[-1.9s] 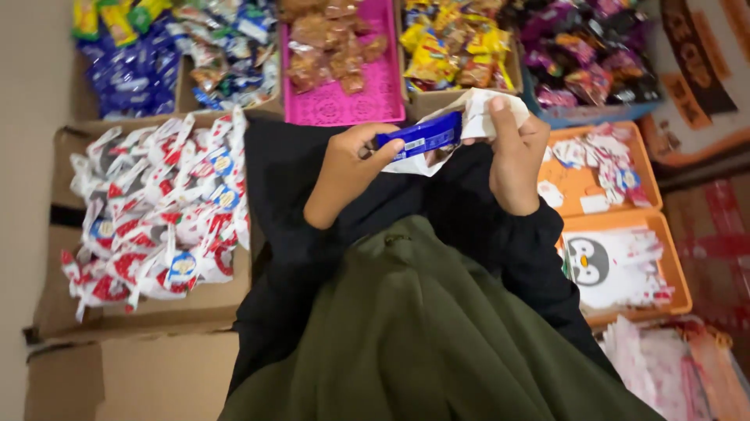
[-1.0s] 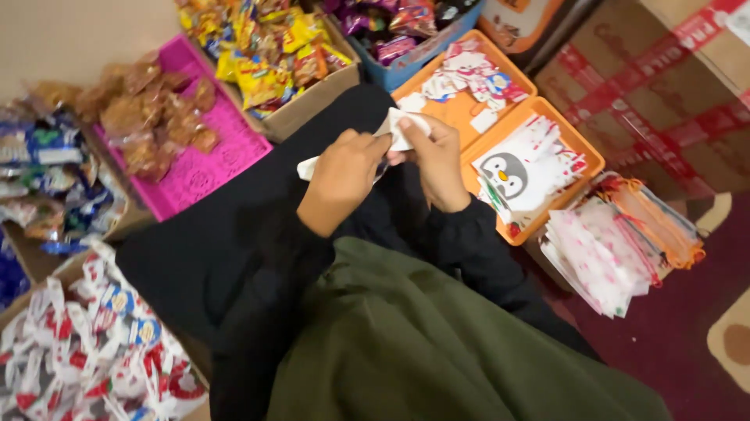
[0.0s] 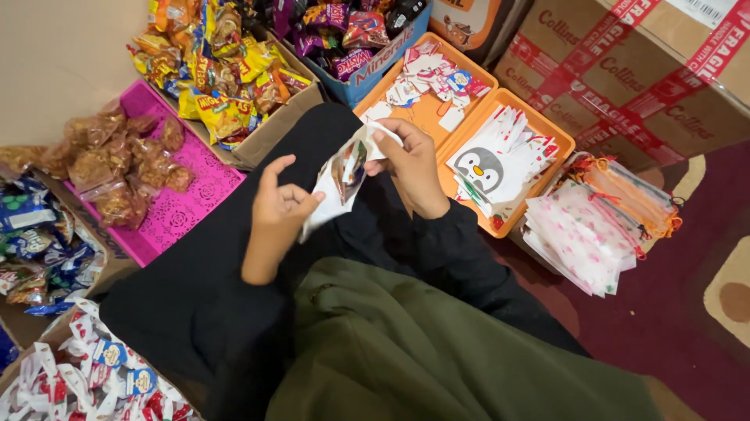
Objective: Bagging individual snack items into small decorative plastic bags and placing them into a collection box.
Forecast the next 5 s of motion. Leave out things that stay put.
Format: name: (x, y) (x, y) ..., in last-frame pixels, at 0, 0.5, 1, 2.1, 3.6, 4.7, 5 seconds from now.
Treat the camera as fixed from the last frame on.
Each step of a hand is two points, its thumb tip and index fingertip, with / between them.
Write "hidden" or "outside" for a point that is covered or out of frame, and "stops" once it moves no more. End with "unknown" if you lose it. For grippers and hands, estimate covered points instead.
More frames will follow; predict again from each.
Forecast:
white penguin-print plastic bag: (343, 175) (333, 182) (346, 144) (326, 180) (328, 206) (355, 197) (350, 200)
left hand: (320, 192)/(294, 159) (361, 205)/(300, 146) (376, 167)/(344, 134) (307, 157)/(305, 145) (315, 182)/(314, 176) (351, 182)/(353, 176) (348, 182)/(350, 175)
right hand: (377, 132)/(372, 124) (362, 143)/(357, 134) (331, 166)/(348, 123) (435, 116)/(431, 116) (406, 136)/(408, 134) (377, 121)/(377, 93) (389, 133)/(383, 111)

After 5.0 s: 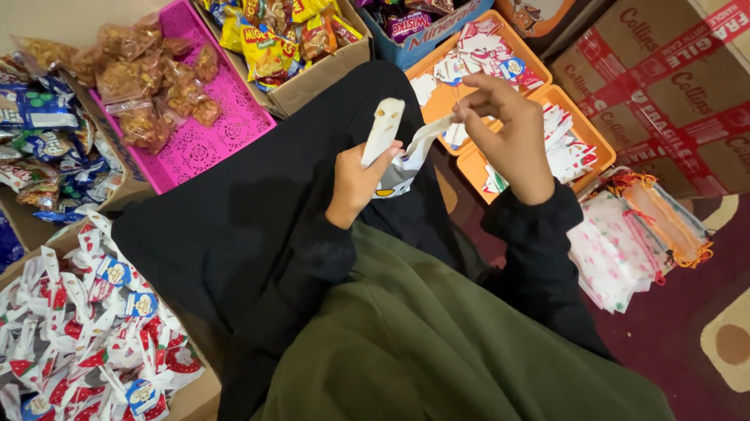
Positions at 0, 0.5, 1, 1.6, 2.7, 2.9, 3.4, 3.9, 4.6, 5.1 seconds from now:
white penguin-print plastic bag: (398, 170) (398, 172) (414, 164) (379, 176) (369, 191) (364, 176) (373, 156) (366, 137) (269, 160) (74, 397)
small printed gift tag: hidden hidden (443, 141) hidden hidden hidden (435, 130) (414, 73) (291, 103) (109, 350)
left hand: (396, 151)/(398, 144) (393, 149)/(391, 150) (424, 171)/(422, 156) (365, 153)/(368, 146) (373, 163)/(381, 169) (375, 163)/(389, 152) (365, 122)/(376, 112) (316, 110)/(325, 105) (324, 147)/(244, 111) (132, 332)/(99, 350)
right hand: (462, 107)/(462, 81) (460, 109)/(471, 69) (452, 125)/(458, 98) (406, 127)/(418, 92) (399, 155)/(383, 145) (391, 169)/(376, 165) (413, 141)/(400, 138) (508, 115)/(489, 114) (338, 179)/(322, 156) (366, 112)/(361, 105)

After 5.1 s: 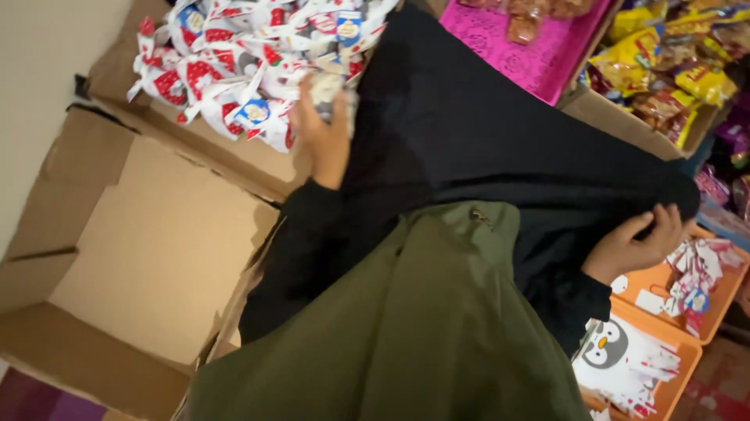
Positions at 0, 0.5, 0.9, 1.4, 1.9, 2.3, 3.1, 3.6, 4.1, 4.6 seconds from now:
white penguin-print plastic bag: (325, 101) (311, 114) (305, 134) stops
small printed gift tag: (325, 88) (309, 96) (310, 107) stops
white penguin-print plastic bag: (608, 347) (608, 347) (608, 347) (608, 347) (608, 347) (613, 356) (662, 344) outside outside (690, 237)
left hand: (339, 95)/(308, 74) (310, 133)/(296, 113) (300, 128)/(288, 97) (455, 98)/(455, 55) (448, 68)/(436, 43) (448, 65)/(437, 38) (466, 74)/(464, 55) (601, 245)/(640, 193) (656, 215)/(649, 216) (646, 240)/(640, 236)
right hand: (656, 217)/(656, 207) (646, 220)/(649, 210) (633, 207)/(671, 200) (631, 230)/(674, 229) (591, 359)/(599, 362) (569, 341)/(585, 347) (630, 352)/(621, 349) outside outside (651, 244)/(667, 244)

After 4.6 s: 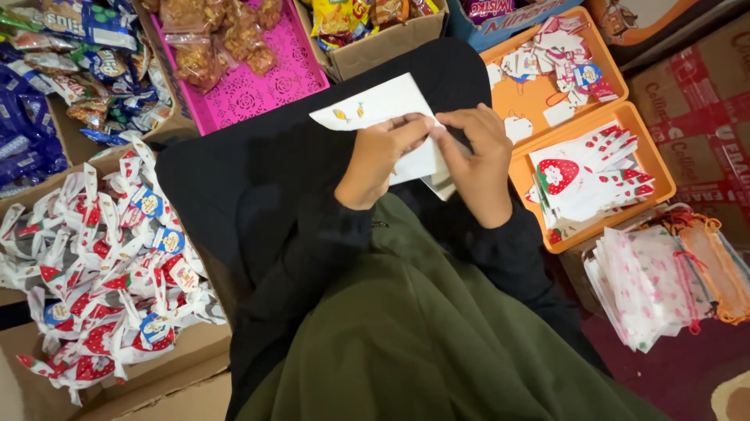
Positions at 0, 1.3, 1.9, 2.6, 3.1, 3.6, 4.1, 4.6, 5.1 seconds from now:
white penguin-print plastic bag: (404, 129) (371, 130) (245, 64) (79, 92) (52, 120) (57, 84) (121, 38) (198, 27) outside
clear packet of brown crackers: hidden (255, 58) (255, 58) (255, 58) (260, 87) (238, 63) (208, 64) (273, 53) hidden
left hand: (433, 126)/(430, 124) (381, 158)/(392, 137) (283, 99)/(267, 76) (148, 147)/(100, 103) (131, 175)/(85, 142) (148, 125)/(102, 91) (218, 86)/(181, 28) (271, 88)/(251, 18) (310, 68)/(315, 3)
right hand: (432, 129)/(437, 119) (400, 125)/(403, 105) (296, 76)/(296, 49) (307, 78)/(301, 66) (271, 96)/(271, 79) (261, 69)/(256, 58) (281, 55)/(239, 72) (294, 70)/(292, 62) (330, 50)/(335, 35)

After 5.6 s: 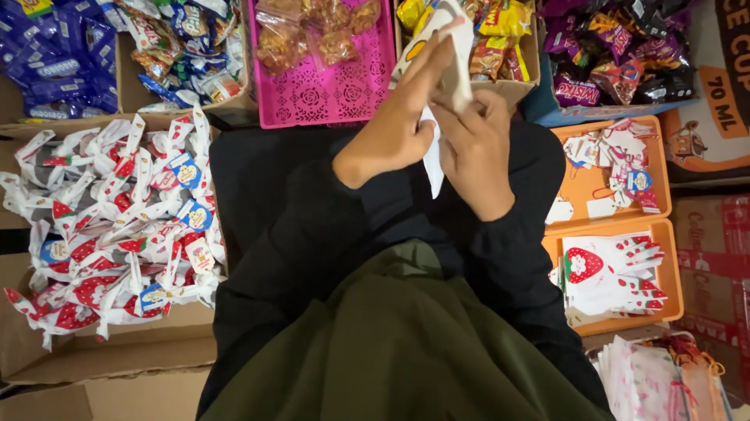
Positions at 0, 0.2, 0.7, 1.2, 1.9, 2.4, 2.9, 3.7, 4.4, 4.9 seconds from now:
white penguin-print plastic bag: (438, 58) (436, 63) (376, 72) (372, 102) (359, 86) (345, 88) (337, 90) (300, 121) (323, 124) (301, 98)
green, white and orange snack packet: hidden hidden hidden hidden hidden (221, 63) (296, 104) hidden hidden hidden
left hand: (432, 112)/(452, 33) (424, 109)/(437, 29) (384, 97)/(394, 40) (334, 115)/(350, 97) (247, 89)/(234, 83) (234, 78)/(225, 46) (293, 122)/(273, 94) (309, 138)/(295, 126) (66, 62)/(65, 52) (119, 98)/(118, 94)
right hand: (442, 119)/(429, 100) (461, 128)/(433, 108) (398, 121)/(422, 82) (400, 64)/(395, 76) (396, 39)/(390, 52) (389, 36)/(382, 48) (370, 55)/(360, 72) (300, 111)/(291, 117) (355, 97)/(352, 99) (333, 67)/(329, 86)

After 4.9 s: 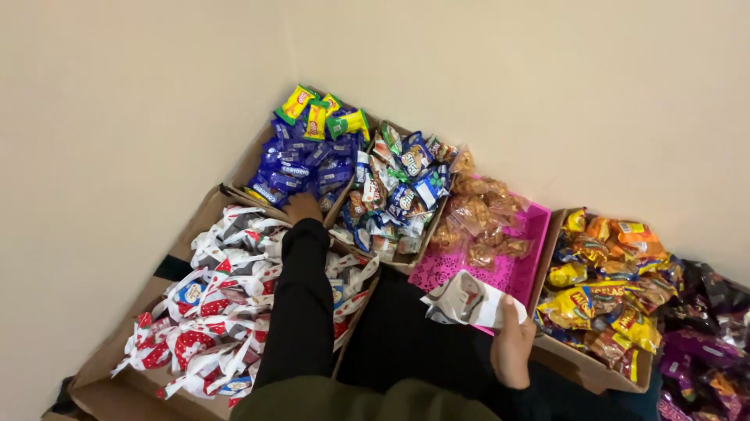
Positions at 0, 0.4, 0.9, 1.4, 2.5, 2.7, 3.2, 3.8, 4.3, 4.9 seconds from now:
white penguin-print plastic bag: (469, 301) (484, 305) (521, 347) outside outside outside outside outside outside outside
blue cookie packet: hidden (325, 228) (460, 359) outside outside outside outside outside outside outside
left hand: (310, 195)/(309, 190) (325, 231)/(328, 222) (449, 373)/(445, 369) outside outside outside outside outside outside outside
right hand: (509, 299)/(498, 309) (531, 298)/(522, 306) (569, 342)/(561, 351) outside outside outside outside outside outside outside

